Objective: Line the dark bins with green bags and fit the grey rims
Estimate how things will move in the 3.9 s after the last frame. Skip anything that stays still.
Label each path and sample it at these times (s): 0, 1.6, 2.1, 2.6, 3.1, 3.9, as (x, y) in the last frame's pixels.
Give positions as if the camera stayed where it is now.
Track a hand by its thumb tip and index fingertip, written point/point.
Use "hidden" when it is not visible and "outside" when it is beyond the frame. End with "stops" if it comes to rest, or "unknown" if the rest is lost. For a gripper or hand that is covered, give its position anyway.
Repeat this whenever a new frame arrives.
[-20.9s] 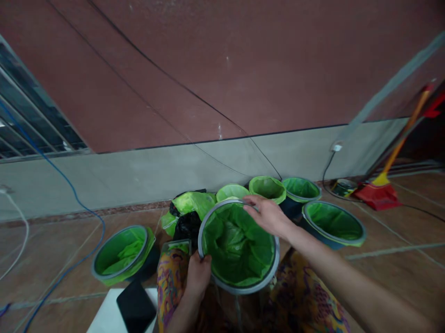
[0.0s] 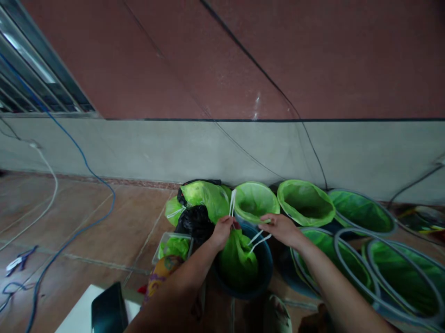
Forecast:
left hand: (234, 219)/(237, 227) (254, 235)/(254, 248) (251, 239)/(250, 240) (244, 234)/(251, 234) (247, 231)/(247, 234) (242, 223)/(239, 234)

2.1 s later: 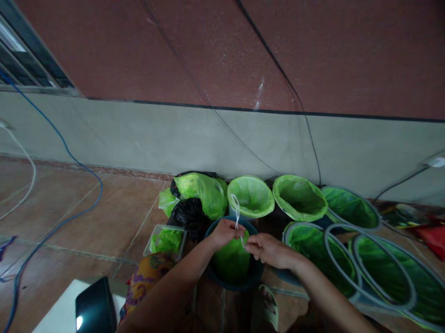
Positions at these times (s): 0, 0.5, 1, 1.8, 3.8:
left hand: (247, 233)/(245, 234) (239, 228)/(247, 228) (243, 225)/(242, 228) (238, 217)/(234, 228) (238, 226)/(242, 222)
right hand: (248, 244)/(253, 252) (241, 232)/(237, 232) (243, 225)/(242, 227) (245, 219)/(250, 231) (238, 227)/(237, 232)

